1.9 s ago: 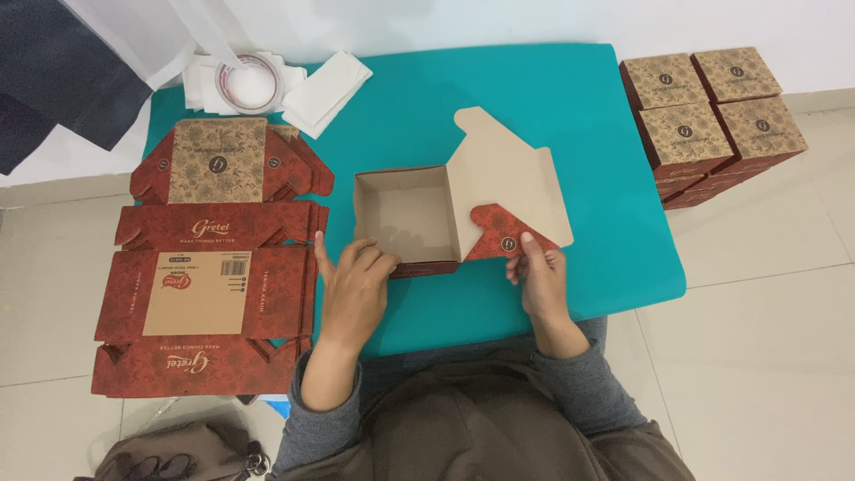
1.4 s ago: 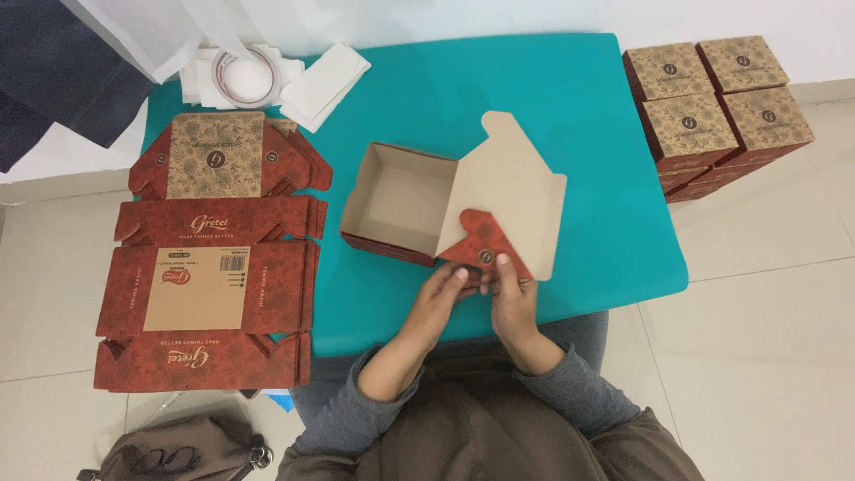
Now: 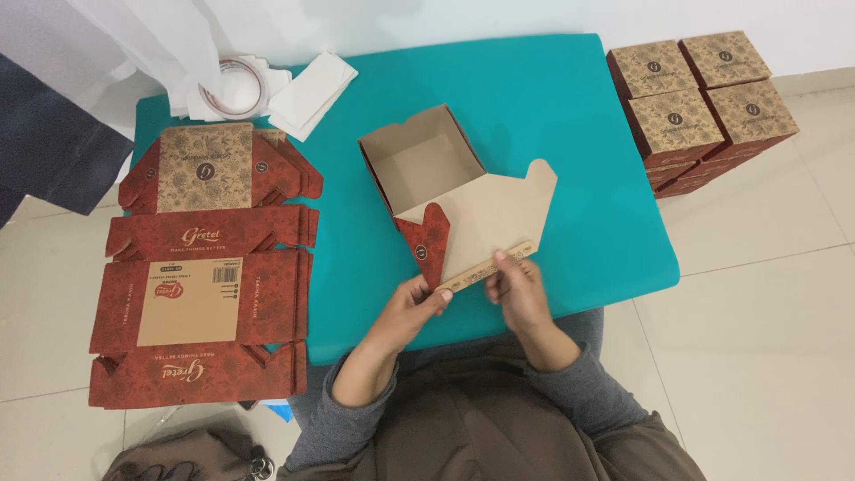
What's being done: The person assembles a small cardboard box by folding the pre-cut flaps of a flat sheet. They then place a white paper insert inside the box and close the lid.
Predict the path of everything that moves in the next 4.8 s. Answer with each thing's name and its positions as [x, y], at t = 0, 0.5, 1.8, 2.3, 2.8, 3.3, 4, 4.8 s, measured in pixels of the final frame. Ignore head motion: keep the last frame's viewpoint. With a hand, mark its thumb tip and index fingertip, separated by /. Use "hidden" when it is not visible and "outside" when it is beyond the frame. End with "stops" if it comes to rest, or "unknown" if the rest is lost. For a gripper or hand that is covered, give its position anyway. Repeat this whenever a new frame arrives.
red and brown cardboard box: [448, 194] [455, 191] [468, 203] [468, 203] [472, 198] [480, 180] [465, 204] [456, 216]
left hand: [450, 294]/[441, 300] [384, 248]/[403, 261] [408, 258]/[411, 240] [404, 263]/[415, 248] [437, 286]/[430, 287] [397, 260]/[375, 226] [408, 226]/[375, 195] [394, 169]/[366, 166]
right hand: [496, 253]/[492, 275] [478, 274]/[476, 295] [449, 277]/[452, 285] [441, 280]/[449, 294] [486, 244]/[477, 262] [484, 280]/[464, 279] [474, 315]/[462, 290] [500, 212]/[497, 176]

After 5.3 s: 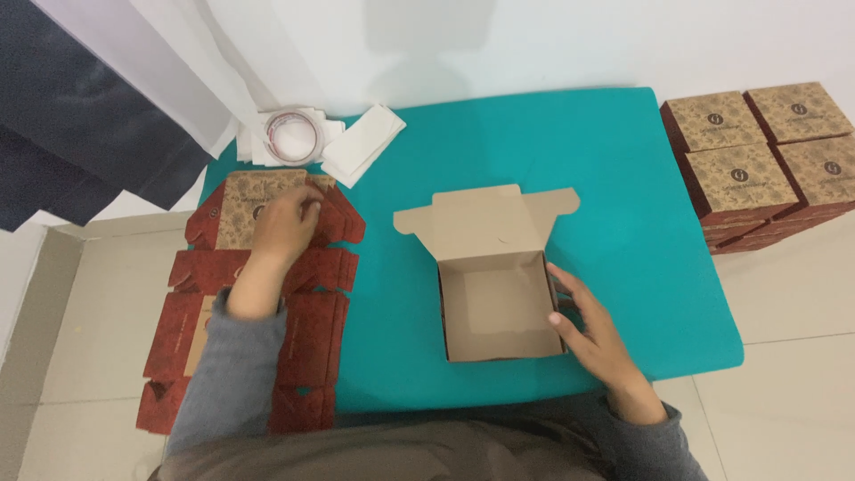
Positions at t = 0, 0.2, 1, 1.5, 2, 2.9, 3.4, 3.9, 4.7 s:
white paper insert: [363, 143] [363, 143] [366, 140] [334, 108] [546, 343] [507, 321] [505, 320] [503, 323] [519, 365]
left hand: [315, 204]/[321, 199] [330, 173]/[335, 165] [326, 146]/[332, 143] [289, 119]/[294, 128] [456, 307]/[472, 318] [459, 300]/[477, 294] [452, 306]/[475, 288] [497, 341]/[476, 337] [387, 282]/[368, 247]
right hand: [550, 311]/[549, 265] [555, 309]/[552, 265] [549, 305]/[543, 264] [555, 312]/[546, 266] [536, 339]/[577, 280] [529, 312]/[527, 308] [516, 318]/[535, 313] [496, 378]/[525, 333] [607, 251]/[606, 222]

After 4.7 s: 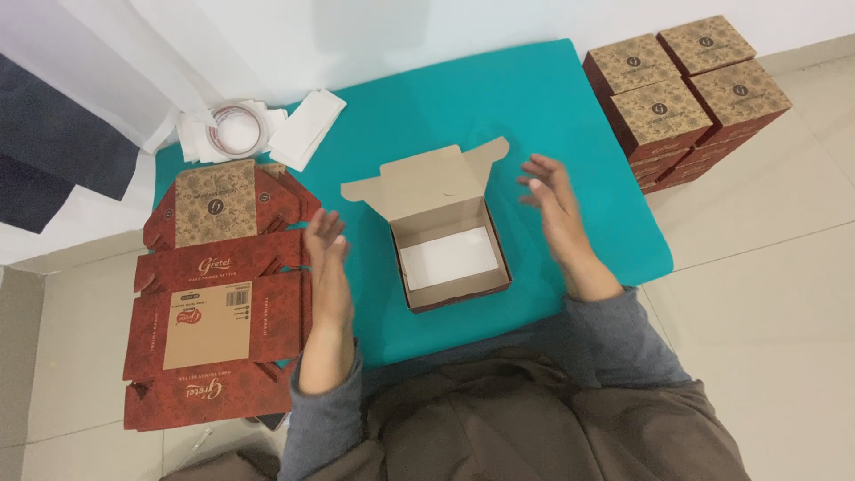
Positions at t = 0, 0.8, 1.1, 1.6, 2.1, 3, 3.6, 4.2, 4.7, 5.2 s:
red and brown cardboard box: [445, 234] [446, 226] [444, 236] [448, 250] [447, 252] [446, 255] [454, 252] [462, 253] stops
left hand: [341, 239]/[320, 211] [342, 251]/[354, 212] [359, 282]/[362, 241] [384, 275]/[381, 240] [380, 274]/[374, 244] [381, 279]/[379, 245] [388, 283]/[385, 250] [396, 287]/[394, 258] [418, 282]/[409, 243] [414, 282]/[405, 246]
right hand: [534, 181]/[532, 158] [509, 219]/[511, 175] [517, 242]/[510, 196] [502, 245]/[503, 207] [504, 256]/[505, 217] [507, 270]/[495, 228] [506, 246]/[492, 210] [512, 243]/[499, 205] [511, 248]/[496, 207] [514, 241]/[495, 212]

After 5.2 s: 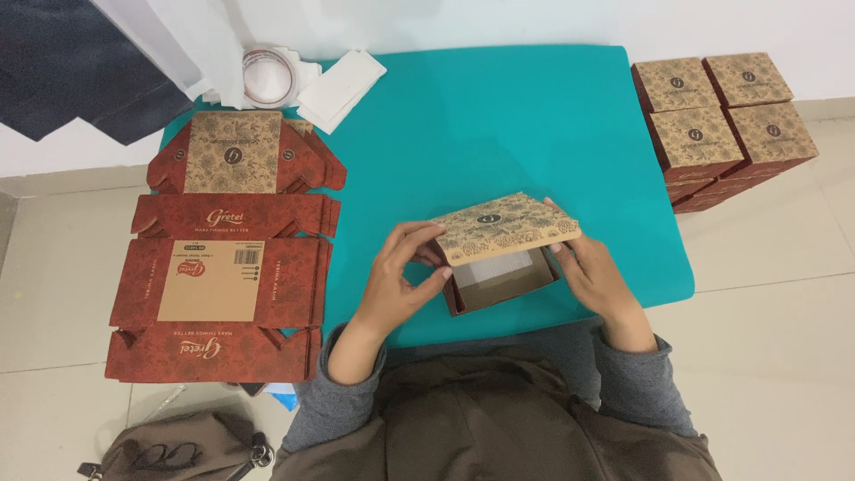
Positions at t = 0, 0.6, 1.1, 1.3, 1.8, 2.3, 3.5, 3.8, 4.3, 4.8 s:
left hand: [449, 268]/[445, 230] [447, 280]/[445, 242] [444, 286]/[445, 244] [443, 285]/[446, 245] [439, 286]/[444, 243] [472, 316]/[474, 270] [469, 315]/[474, 284] [469, 313]/[476, 284] [475, 307]/[476, 271] [453, 302]/[439, 264]
right hand: [557, 241]/[540, 209] [555, 246]/[547, 212] [555, 242]/[541, 227] [550, 242]/[545, 247] [543, 255]/[539, 232] [550, 273]/[542, 242] [543, 280]/[530, 256] [536, 286]/[528, 259] [501, 297]/[506, 244] [523, 287]/[542, 242]

